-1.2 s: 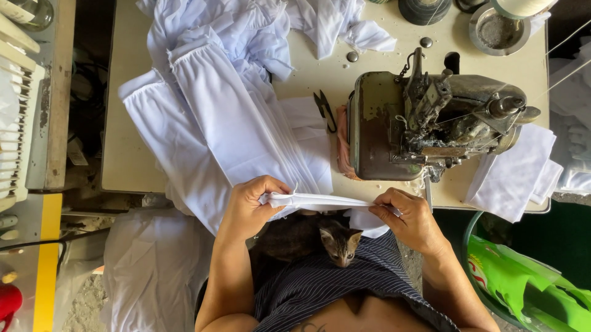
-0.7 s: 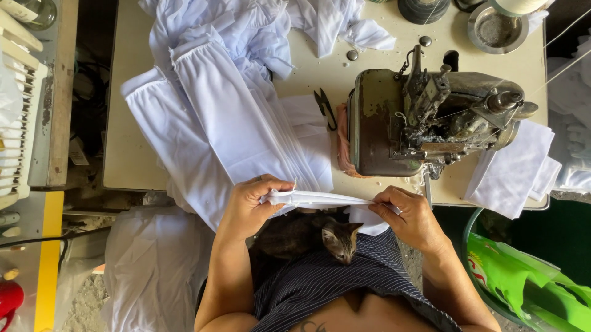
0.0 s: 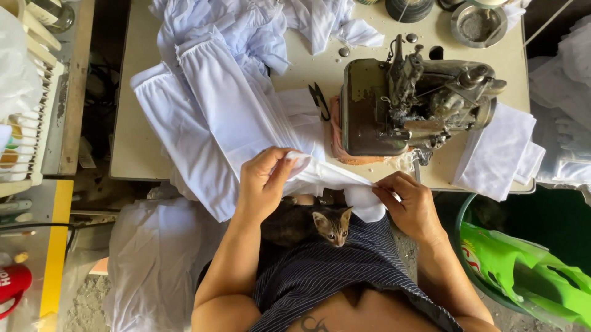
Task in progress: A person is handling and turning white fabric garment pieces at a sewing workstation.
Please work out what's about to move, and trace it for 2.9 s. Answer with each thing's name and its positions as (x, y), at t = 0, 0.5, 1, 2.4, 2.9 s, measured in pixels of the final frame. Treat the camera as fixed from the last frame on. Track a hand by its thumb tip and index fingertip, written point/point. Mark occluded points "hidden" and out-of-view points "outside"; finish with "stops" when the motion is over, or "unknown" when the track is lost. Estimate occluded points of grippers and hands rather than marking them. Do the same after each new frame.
white fabric garment piece: (334, 181) (349, 195) (345, 171) (367, 198) (369, 193)
left hand: (294, 158)/(301, 160) (308, 168)/(315, 165) (365, 117)/(373, 114) (391, 160)/(389, 130) (377, 146)/(391, 126)
right hand: (376, 188)/(377, 186) (386, 203)/(386, 202) (365, 203)/(368, 200) (371, 228)/(374, 227) (381, 224)/(380, 223)

